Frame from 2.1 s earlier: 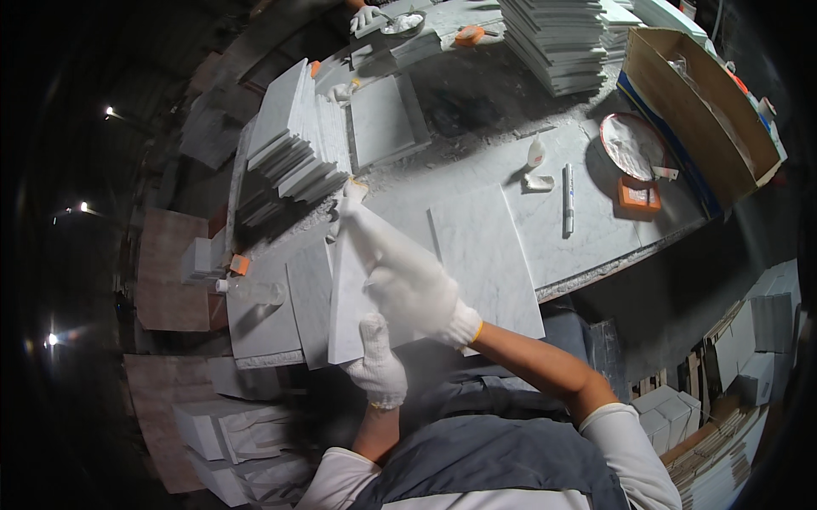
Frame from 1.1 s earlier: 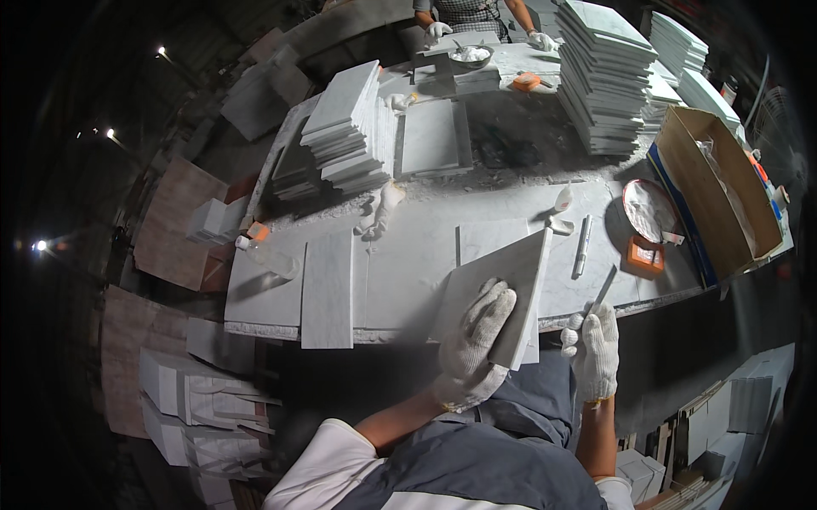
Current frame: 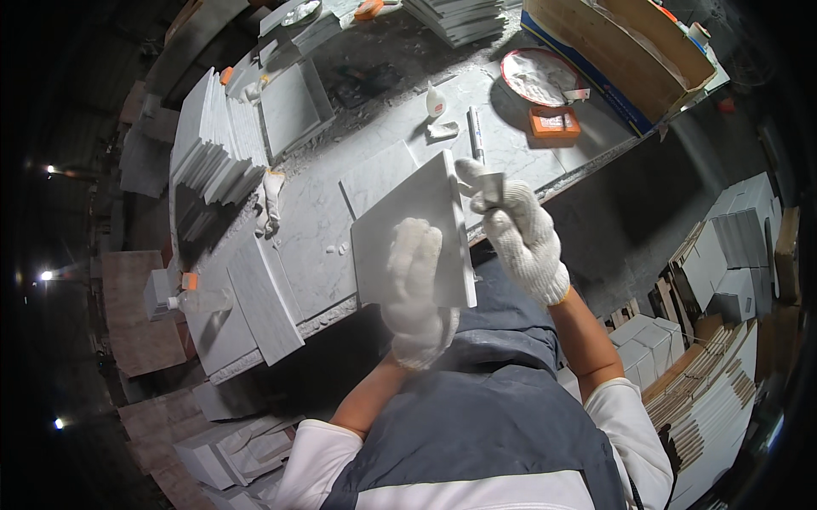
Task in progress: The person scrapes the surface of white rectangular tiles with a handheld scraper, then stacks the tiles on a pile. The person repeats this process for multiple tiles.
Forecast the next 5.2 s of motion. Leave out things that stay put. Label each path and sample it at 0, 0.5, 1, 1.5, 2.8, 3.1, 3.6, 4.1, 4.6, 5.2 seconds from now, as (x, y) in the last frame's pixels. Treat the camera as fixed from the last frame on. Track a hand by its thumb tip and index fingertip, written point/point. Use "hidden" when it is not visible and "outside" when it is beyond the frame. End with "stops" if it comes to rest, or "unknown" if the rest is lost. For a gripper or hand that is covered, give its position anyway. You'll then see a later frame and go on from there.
white rectangular marble tile: (411, 232) (419, 237) (437, 240) stops
dark metal scraper blade: (493, 187) (514, 228) (545, 192) (541, 185) (473, 226) (453, 233) (466, 223) (511, 184) (477, 193) (456, 217)
left hand: (447, 263)/(414, 228) (469, 262)/(463, 231) (494, 263)/(503, 225) (507, 259)/(509, 219) (434, 220)/(441, 221) (472, 233)/(476, 242) (464, 251)/(468, 253) (477, 260)/(476, 268) (476, 220)/(480, 230) (478, 231)/(480, 232)
right hand: (491, 214)/(475, 198) (514, 247)/(499, 217) (536, 216)/(528, 216) (533, 206)/(525, 207) (494, 245)/(492, 232) (481, 250)/(478, 238) (492, 236)/(490, 226) (538, 199)/(534, 188) (512, 205)/(504, 194) (489, 225)/(485, 214)

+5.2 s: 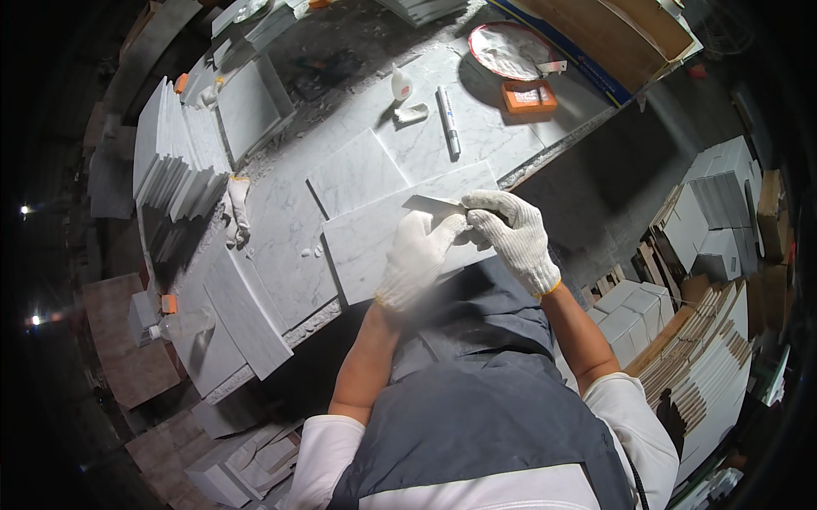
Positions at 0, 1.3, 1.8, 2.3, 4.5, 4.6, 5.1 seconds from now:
dark metal scraper blade: (435, 207) (403, 193) (422, 214) (426, 213) (437, 211) (437, 214) (431, 208)
paste-coated metal blade: (551, 66) (551, 66) (552, 57) (439, 201) (437, 225) (450, 206) (472, 190)
left hand: (461, 220)/(462, 219) (425, 215)/(434, 215) (430, 243)/(431, 236) (429, 229)/(428, 233) (421, 235)/(420, 220) (421, 237)/(421, 221) (416, 222)/(408, 211)
right hand: (472, 212)/(465, 200) (500, 181)/(493, 160) (563, 62)/(563, 55) (455, 218)/(450, 195) (463, 224)/(445, 207) (468, 225)/(451, 205) (494, 211)/(486, 187)

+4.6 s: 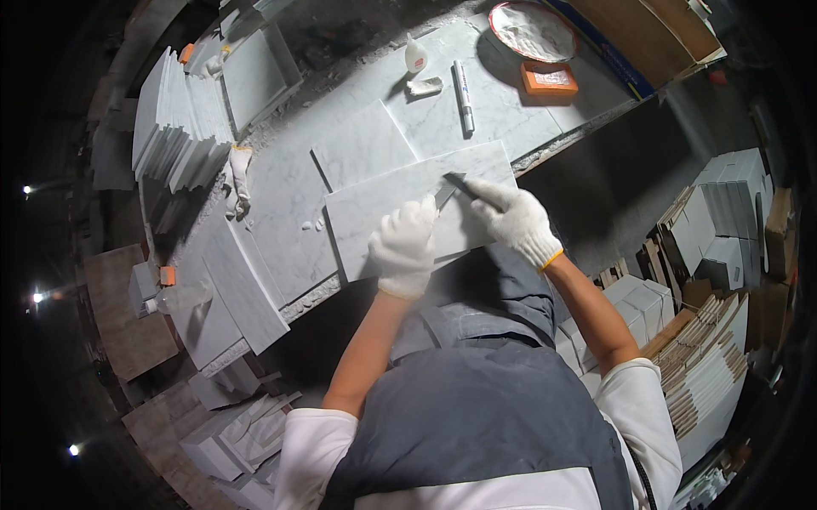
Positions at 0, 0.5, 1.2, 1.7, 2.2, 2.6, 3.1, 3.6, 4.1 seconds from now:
dark metal scraper blade: (446, 193) (440, 185) (512, 43) (506, 34) hidden hidden hidden hidden hidden
paste-coated metal blade: (460, 185) (484, 169) (577, 45) (564, 47) (574, 52) stops
left hand: (427, 215)/(428, 198) (423, 200)/(415, 188) (502, 33)/(498, 34) (507, 37)/(499, 35) (473, 215)/(480, 182) (402, 235)/(398, 216) (240, 270)/(233, 245) (316, 233)/(330, 225) (315, 234)/(331, 226)
right hand: (478, 207)/(461, 184) (506, 194)/(499, 168) (589, 51)/(590, 45) (570, 58)/(571, 59) (509, 197)/(451, 203) (405, 233)/(380, 261) (564, 295)/(562, 282) (518, 351)/(515, 351) (524, 364)/(520, 363)

